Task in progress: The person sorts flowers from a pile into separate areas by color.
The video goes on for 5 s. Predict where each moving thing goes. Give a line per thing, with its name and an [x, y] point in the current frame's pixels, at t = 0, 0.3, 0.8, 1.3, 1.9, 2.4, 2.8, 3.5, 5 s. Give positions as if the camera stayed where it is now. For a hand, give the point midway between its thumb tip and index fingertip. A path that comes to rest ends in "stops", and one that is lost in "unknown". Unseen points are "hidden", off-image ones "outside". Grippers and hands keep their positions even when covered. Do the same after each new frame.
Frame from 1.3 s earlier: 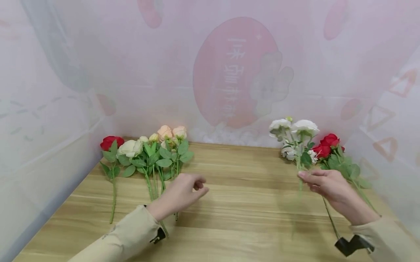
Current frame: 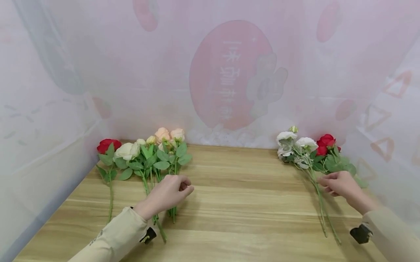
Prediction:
pale peach rose: [177, 162] [177, 162] [177, 162] [176, 162] [179, 163] [199, 153] [215, 155] [227, 166] [269, 174]
left hand: [187, 187] [183, 184] [167, 179] [169, 186] [170, 187] [191, 185] [208, 193] [218, 208] [208, 205]
right hand: [312, 181] [319, 173] [284, 170] [249, 176] [243, 182] [240, 184] [232, 187] [224, 191] [264, 183]

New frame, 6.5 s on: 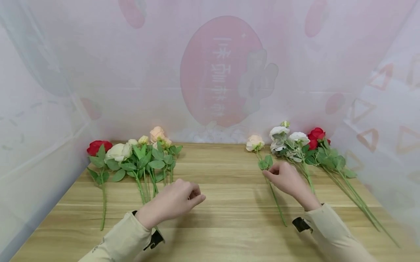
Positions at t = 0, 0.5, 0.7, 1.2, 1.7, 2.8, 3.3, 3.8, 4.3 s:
peach rose with side bud: [161, 160] [161, 160] [161, 160] [161, 160] [161, 160] [187, 150] [209, 155] [224, 160] [232, 162]
left hand: [197, 198] [180, 178] [170, 172] [159, 175] [161, 182] [175, 177] [199, 185] [213, 198] [215, 200]
right hand: [259, 175] [252, 184] [251, 185] [249, 185] [247, 186] [244, 188] [226, 186] [210, 187] [225, 183]

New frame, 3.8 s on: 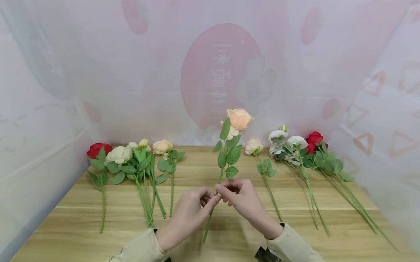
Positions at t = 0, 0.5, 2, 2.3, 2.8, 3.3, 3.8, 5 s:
peach rose with side bud: [224, 162] [232, 164] [249, 172] stops
left hand: [213, 199] [216, 201] [203, 201] [189, 187] [162, 175] [161, 179] [163, 183] [166, 188]
right hand: [211, 188] [225, 185] [249, 180] [252, 181] [252, 188] [251, 192] stops

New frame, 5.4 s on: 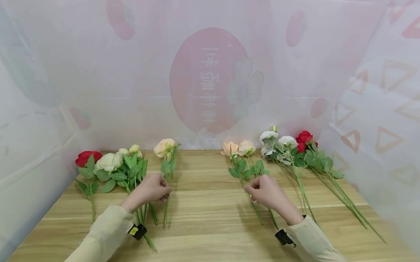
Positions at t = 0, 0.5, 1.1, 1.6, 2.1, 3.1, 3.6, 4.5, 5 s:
peach rose with broad leaves: [169, 173] [184, 165] [203, 165] [211, 168] [215, 170] [243, 158] [249, 163] [247, 170] [247, 172]
left hand: [163, 191] [181, 188] [199, 199] [207, 205] [210, 208] [185, 195] [166, 193] [166, 196] [140, 183]
right hand: [243, 193] [235, 192] [216, 192] [202, 194] [203, 196] [236, 174] [247, 174] [248, 184] [246, 190]

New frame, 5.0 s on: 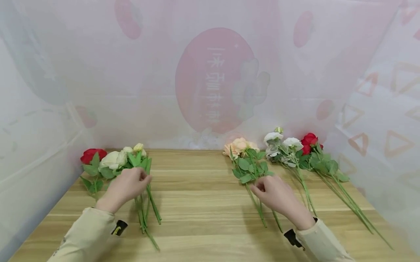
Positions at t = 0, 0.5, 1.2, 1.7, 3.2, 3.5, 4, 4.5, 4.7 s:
yellow tulip: [139, 163] [139, 163] [139, 180] [150, 174] [190, 182] [190, 182] [208, 173] [216, 173] [216, 177]
left hand: [144, 182] [132, 184] [133, 187] [148, 178] [194, 197] [193, 196] [186, 185] [188, 190] [189, 193]
right hand: [250, 191] [246, 192] [247, 194] [247, 193] [195, 220] [190, 219] [203, 193] [215, 189] [217, 193]

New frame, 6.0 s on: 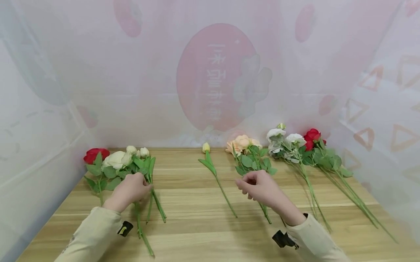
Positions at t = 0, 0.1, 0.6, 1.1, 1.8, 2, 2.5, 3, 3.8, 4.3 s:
white tulip: [148, 180] [148, 180] [146, 183] [150, 183] [183, 176] [194, 177] [208, 188] [212, 181] [213, 175] [214, 178]
left hand: [145, 189] [146, 191] [144, 199] [143, 194] [176, 200] [187, 205] [202, 218] [195, 230] [193, 226] [192, 226]
right hand: [233, 186] [233, 187] [233, 188] [234, 188] [218, 192] [206, 193] [199, 200] [205, 189] [212, 176] [210, 180]

